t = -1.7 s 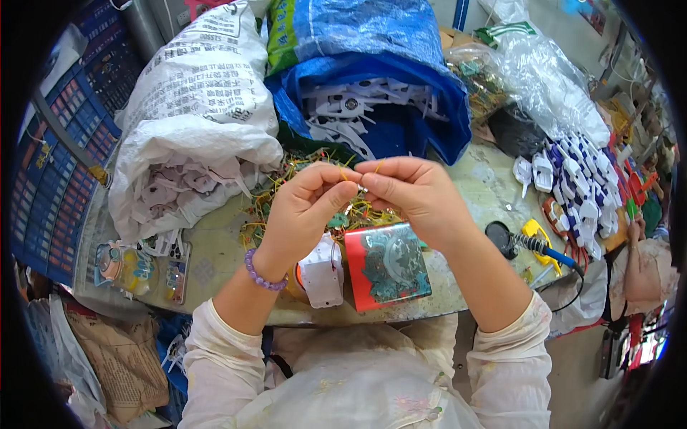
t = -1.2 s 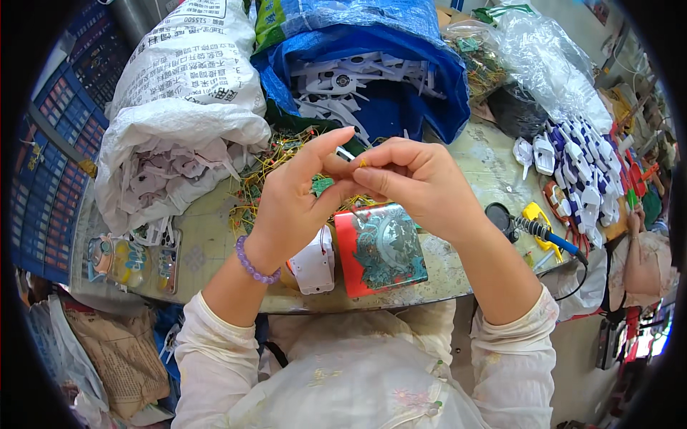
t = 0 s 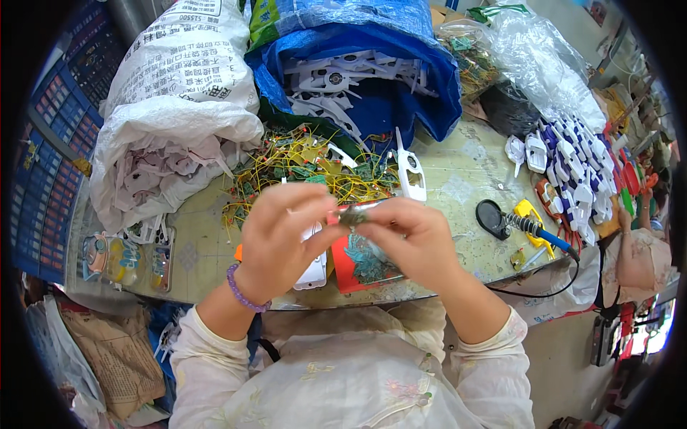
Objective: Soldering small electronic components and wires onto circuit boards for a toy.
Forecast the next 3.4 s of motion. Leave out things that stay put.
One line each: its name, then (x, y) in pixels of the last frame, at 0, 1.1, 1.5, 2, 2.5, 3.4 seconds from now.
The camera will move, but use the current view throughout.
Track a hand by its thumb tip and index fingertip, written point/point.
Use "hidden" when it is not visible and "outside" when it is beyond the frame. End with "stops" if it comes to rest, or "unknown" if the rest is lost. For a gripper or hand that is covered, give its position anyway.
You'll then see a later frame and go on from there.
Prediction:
green circuit board with yellow wires: (352, 217) (364, 227) (360, 241) (356, 242) (358, 233) (347, 242)
left hand: (337, 226)/(328, 205) (325, 240)/(326, 229) (335, 264)/(337, 251) (334, 269)/(338, 258) (336, 272)/(334, 263) (332, 260)/(332, 252)
right hand: (363, 231)/(360, 216) (373, 231)/(377, 214) (363, 264)/(367, 251) (368, 253)/(371, 232) (357, 278)/(359, 265) (353, 268)/(356, 224)

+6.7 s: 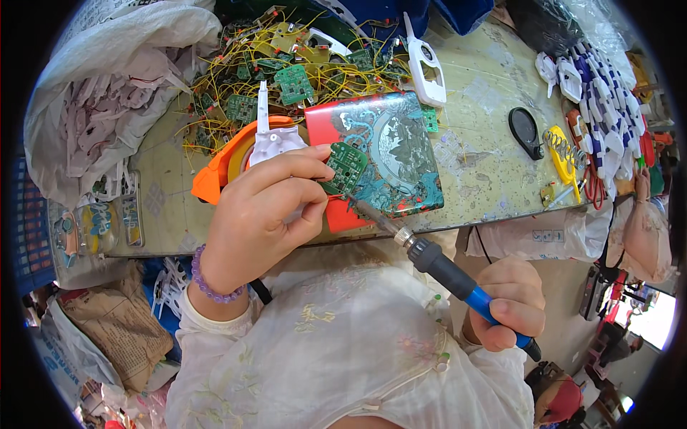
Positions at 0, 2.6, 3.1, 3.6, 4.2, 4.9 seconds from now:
blue-handled soldering iron: (449, 275) (446, 275) (443, 279) (444, 279) (464, 270) hidden
right hand: (499, 360)/(495, 305) (502, 356)/(494, 302) (491, 358)/(486, 308) (479, 361)/(488, 310) (514, 349)/(510, 303) unknown

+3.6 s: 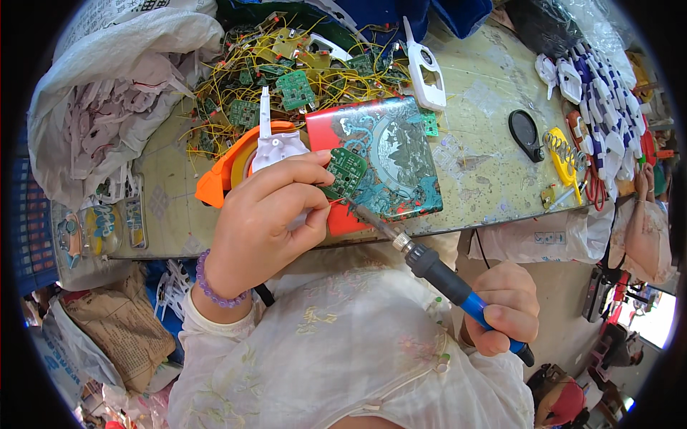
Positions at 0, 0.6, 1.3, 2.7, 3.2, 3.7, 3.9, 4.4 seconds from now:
blue-handled soldering iron: (444, 281) (464, 272) hidden (455, 264) (455, 264) (462, 264) (521, 223) (615, 248)
right hand: (479, 361)/(487, 311) (514, 350)/(509, 304) unknown

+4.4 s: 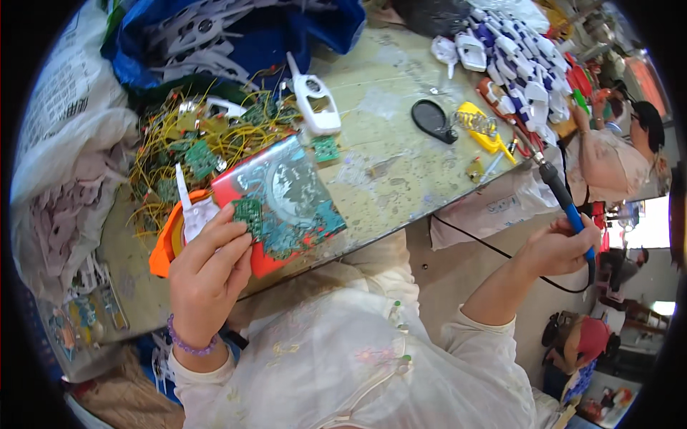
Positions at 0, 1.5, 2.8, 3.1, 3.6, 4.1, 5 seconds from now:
green circuit board with yellow wires: (247, 219) (250, 226) (187, 255) (182, 253) (180, 254) (185, 252) hidden
blue-handled soldering iron: (560, 193) (496, 131) stops
white toy front shell with speaker: (317, 104) (319, 96) (278, 205) (274, 179) (281, 181) (273, 211) (280, 214)
left hand: (244, 249)/(244, 238) (257, 236)/(236, 200) (192, 275)/(170, 236) (187, 273)/(162, 237) (183, 274)/(158, 238) (196, 269)/(169, 240) (245, 236)/(239, 220)
right hand: (595, 226)/(582, 217) (316, 118)/(330, 86) (216, 234)/(183, 204) (230, 247)/(221, 233) (232, 259)/(225, 248) (244, 238)/(233, 225) (473, 157)/(477, 155)

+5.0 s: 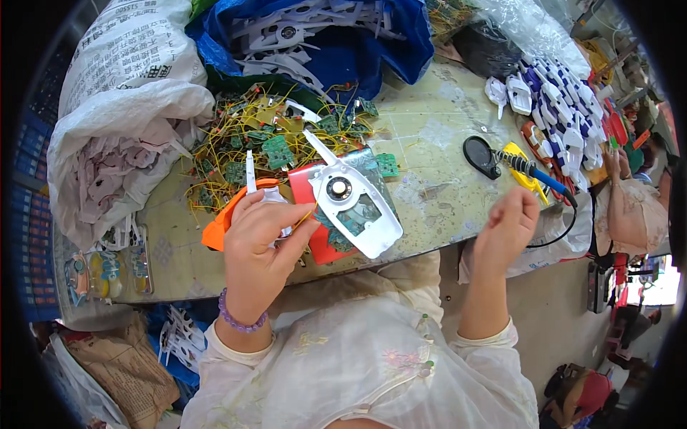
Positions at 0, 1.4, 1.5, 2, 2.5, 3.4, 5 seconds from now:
blue-handled soldering iron: (535, 173) (499, 244) (478, 243) (444, 237) (441, 239) (462, 235) (453, 236)
left hand: (313, 225)/(312, 209) (331, 207)/(331, 206) (331, 208)/(331, 207) (330, 210)/(330, 209) (331, 212)/(330, 213) (336, 217)/(334, 196) (335, 213)/(335, 211)
right hand: (512, 192)/(515, 190) (545, 259)/(531, 246) (529, 261)/(516, 245) (469, 262)/(467, 239) (458, 257)/(462, 244) (500, 256)/(488, 243) (489, 253)/(480, 240)

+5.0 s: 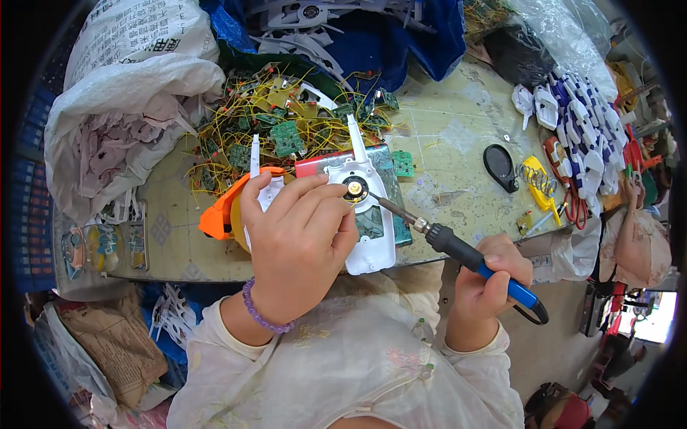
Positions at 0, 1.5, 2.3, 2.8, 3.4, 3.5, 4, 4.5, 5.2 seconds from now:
blue-handled soldering iron: (464, 253) (449, 256) (449, 254) (451, 255) (507, 239) (543, 223) (578, 216) (560, 203) (560, 203)
white toy front shell with speaker: (364, 214) (364, 214) (364, 214) (364, 214) (364, 214) (364, 214) (364, 214) (364, 214) (358, 227)
left hand: (341, 213)/(341, 212) (343, 206)/(341, 211) (344, 209)/(342, 211) (343, 210)/(342, 213) (345, 210)/(341, 208) (343, 212)/(336, 202) (332, 224)/(320, 205) (326, 249)/(311, 223) (281, 270)/(290, 259)
right hand: (499, 279)/(491, 261) (470, 295)/(474, 273) (474, 296)/(470, 271) (474, 296)/(470, 271) (523, 278)/(525, 255) (557, 272)/(559, 251) (597, 219)/(589, 215) (515, 215)/(527, 207) (380, 167)/(360, 163)

